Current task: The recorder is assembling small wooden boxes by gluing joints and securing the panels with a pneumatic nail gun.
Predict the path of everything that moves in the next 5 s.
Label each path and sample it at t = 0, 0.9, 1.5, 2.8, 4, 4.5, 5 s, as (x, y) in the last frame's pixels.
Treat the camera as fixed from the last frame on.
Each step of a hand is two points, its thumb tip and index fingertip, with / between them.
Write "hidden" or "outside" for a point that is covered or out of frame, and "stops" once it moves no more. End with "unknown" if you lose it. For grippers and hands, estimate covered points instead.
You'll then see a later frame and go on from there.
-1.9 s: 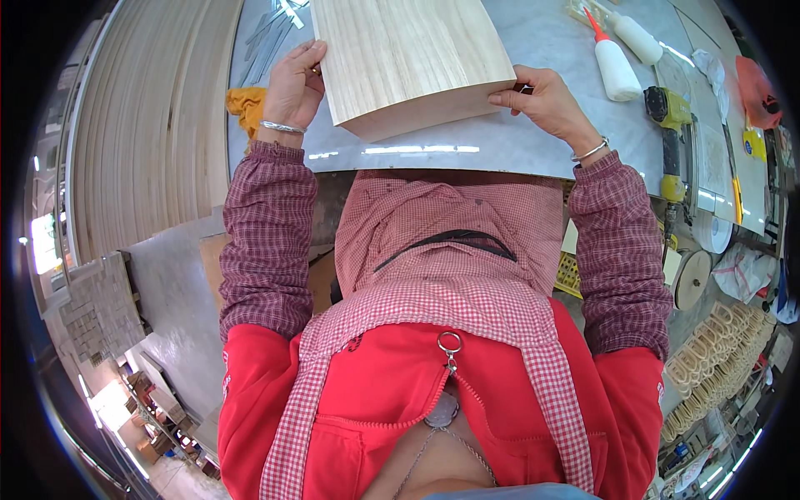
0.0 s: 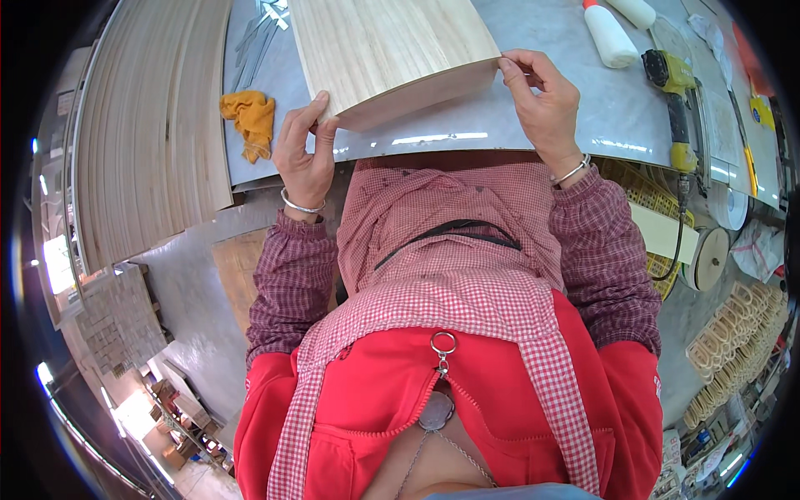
long wooden panel: (390, 40) (389, 41) (387, 43) (384, 37) (374, 25) (381, 23) (399, 23)
short wooden end panel: (416, 95) (414, 95) (413, 94) (421, 92) (420, 88) (423, 84) (442, 83)
left hand: (339, 118)/(328, 96) (338, 118)/(327, 97) (337, 117)/(325, 96) (387, 93)/(396, 63) (372, 92)/(380, 63) (372, 90)/(382, 61) (392, 86)/(403, 56)
right hand: (503, 67)/(504, 58) (507, 70)/(503, 58) (506, 73)/(501, 49) (492, 65)/(479, 45) (498, 60)/(489, 35) (516, 72)/(511, 50) (508, 66)/(509, 52)

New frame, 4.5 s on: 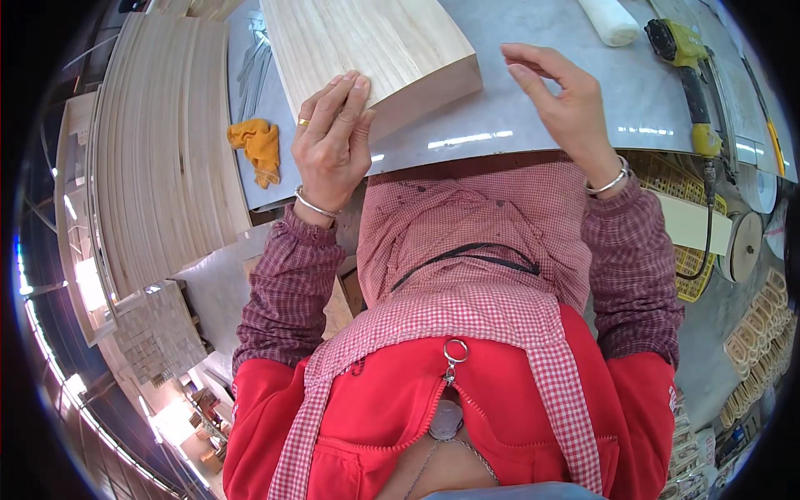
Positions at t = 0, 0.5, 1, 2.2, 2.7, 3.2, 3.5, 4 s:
long wooden panel: (362, 40) (378, 38) (381, 43) (390, 37) (390, 38) (392, 39) (390, 42) (373, 57)
short wooden end panel: (419, 97) (434, 95) (435, 95) (445, 91) (444, 91) (445, 92) (443, 91) (424, 101)
yellow pneumatic nail gun: (691, 80) (691, 80) (691, 80) (691, 80) (691, 80) (691, 80) (691, 80) (680, 60)
left hand: (368, 110)/(371, 80) (385, 104)/(388, 73) (384, 104)/(386, 75) unknown
right hand: (514, 71)/(505, 48) (504, 66)/(503, 50) (501, 66)/(504, 52) (519, 64)/(516, 50) (521, 66)/(517, 51) (523, 67)/(518, 50) (518, 67)/(513, 50) (647, 50)/(652, 30)

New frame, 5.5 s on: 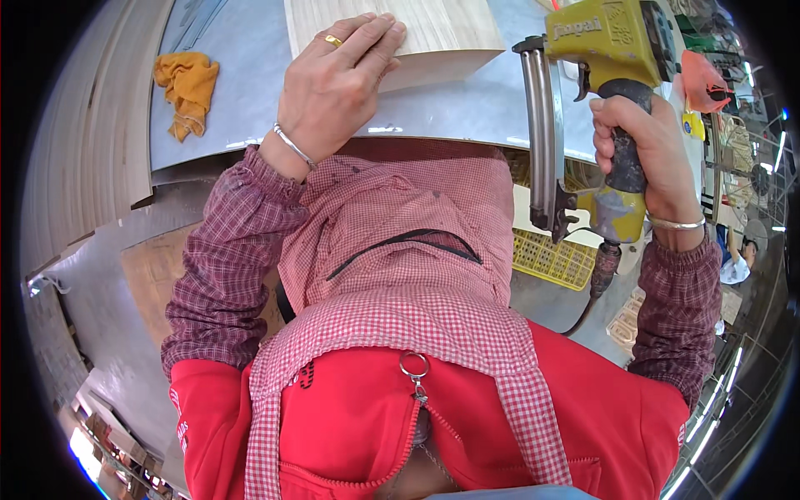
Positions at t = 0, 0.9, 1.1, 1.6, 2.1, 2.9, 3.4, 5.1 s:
long wooden panel: (406, 15) (425, 13) (450, 22) (449, 9) (428, 14) (419, 18) (404, 25) (412, 29)
short wooden end panel: (431, 69) (451, 99) (468, 105) (453, 104) (437, 98) (438, 97) (430, 99) (444, 102)
yellow pneumatic nail gun: (606, 100) (671, 162) (673, 163) (667, 178) (667, 178) (667, 178) (646, 146) (638, 171)
left hand: (382, 53)/(400, 28) (376, 86)/(413, 53) (393, 93)/(435, 64) (378, 90)/(413, 61) (371, 88)/(404, 58) (374, 87)/(408, 57) (369, 90)/(400, 56) (401, 81)/(418, 53)
right hand: (599, 103)/(604, 127) (658, 171)/(673, 170) (660, 162)/(682, 162) (521, 103)/(521, 77) (505, 88)/(501, 80) (595, 115)/(600, 95) (635, 161)/(650, 160) (628, 160)/(631, 201)

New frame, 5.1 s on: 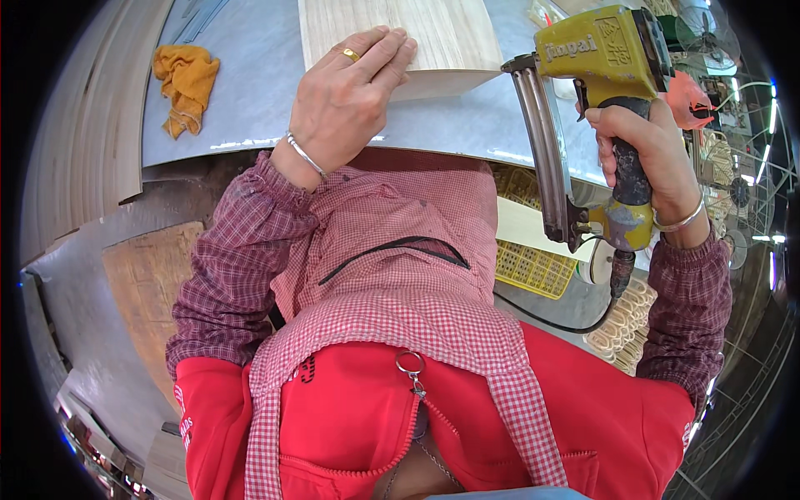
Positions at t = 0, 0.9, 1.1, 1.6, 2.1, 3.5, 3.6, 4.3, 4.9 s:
long wooden panel: (406, 22) (421, 9) outside outside outside (405, 22) (405, 21) (398, 17) (394, 12)
short wooden end panel: (435, 84) (452, 79) (461, 74) (438, 78) (415, 82) (403, 83) (403, 83) (394, 84) (392, 86)
yellow pneumatic nail gun: (606, 112) (600, 97) (615, 101) (630, 126) (607, 113) (574, 106) (573, 105) (527, 86) (529, 80)
left hand: (396, 68)/(411, 43) (424, 60)/(444, 35) (427, 59)/(443, 44) (401, 77)/(422, 54) (341, 83)/(341, 55) (342, 75)/(345, 62) (342, 75)/(345, 62) (346, 75)/(354, 64) (352, 78)/(343, 65)
right hand: (597, 112)/(605, 146) (586, 110)/(597, 150) (588, 116)/(594, 149) (544, 130)/(553, 151) (562, 120)/(567, 136) (570, 111)/(577, 138) (568, 110)/(575, 138) (537, 96)/(549, 134) (534, 104)/(553, 139)

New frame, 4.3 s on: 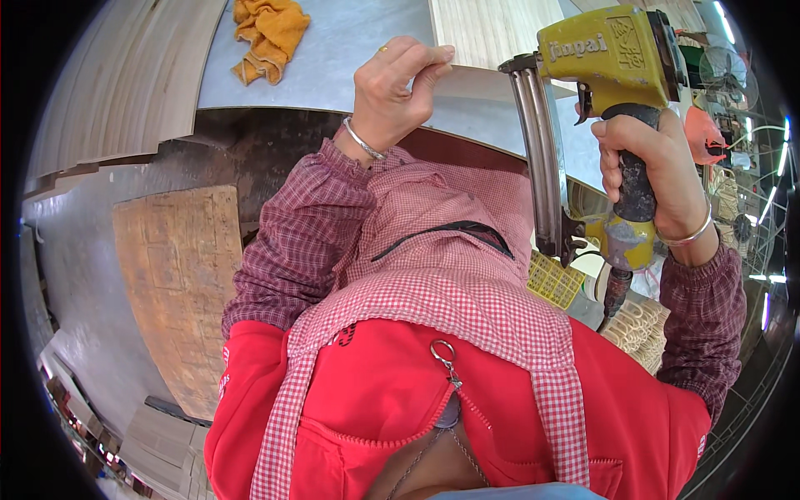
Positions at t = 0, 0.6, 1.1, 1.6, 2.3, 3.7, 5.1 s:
long wooden panel: (494, 27) (493, 24) (493, 25) (495, 20) (500, 10) (496, 10) outside
yellow pneumatic nail gun: (609, 119) (611, 116) (612, 120) (611, 121) (601, 110) (638, 119) (638, 153)
left hand: (437, 64)/(448, 57) (443, 69)/(439, 55) (450, 67)/(443, 69) (444, 63)/(438, 68) (458, 25)/(448, 33) (455, 28)/(440, 35) outside
right hand: (604, 124)/(607, 153) (600, 129)/(608, 158) (603, 131)/(608, 152) (604, 133)/(608, 154) (593, 126)/(598, 145) (629, 137)/(627, 151) (631, 145)/(646, 144)

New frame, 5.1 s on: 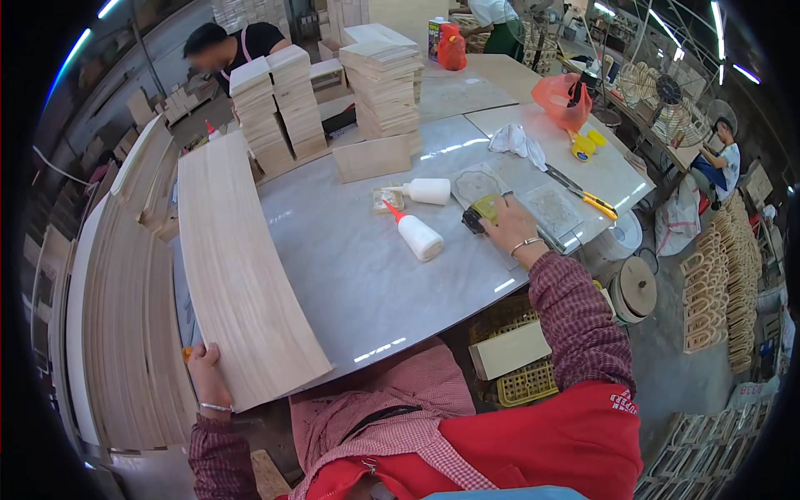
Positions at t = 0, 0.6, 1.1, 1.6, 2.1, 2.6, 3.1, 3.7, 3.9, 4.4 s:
long wooden panel: (235, 269) (305, 335) (308, 322) (277, 280) (274, 279) (273, 269) (273, 273) (280, 283) (291, 306) (307, 312)
short wooden end panel: (372, 159) (372, 159) (372, 159) (372, 159) (372, 159) (387, 159) (371, 142) (408, 209) (448, 272) (378, 351)
left hand: (211, 344)/(215, 339) (209, 377)/(208, 368) (209, 296)/(199, 271) (271, 335)/(253, 319) (271, 342)/(255, 326) (274, 361)/(254, 347) (286, 374)/(273, 363) (283, 365)/(280, 360) (261, 351)/(263, 347) (244, 345)/(248, 339)
right hand: (483, 222)/(495, 203) (404, 261)/(349, 217) (447, 286)/(465, 279) (333, 277)/(346, 291) (328, 286)/(337, 294) (419, 158)/(426, 151) (415, 151)/(414, 145) (482, 202)/(470, 188) (504, 257)/(498, 243) (423, 318)/(416, 308)

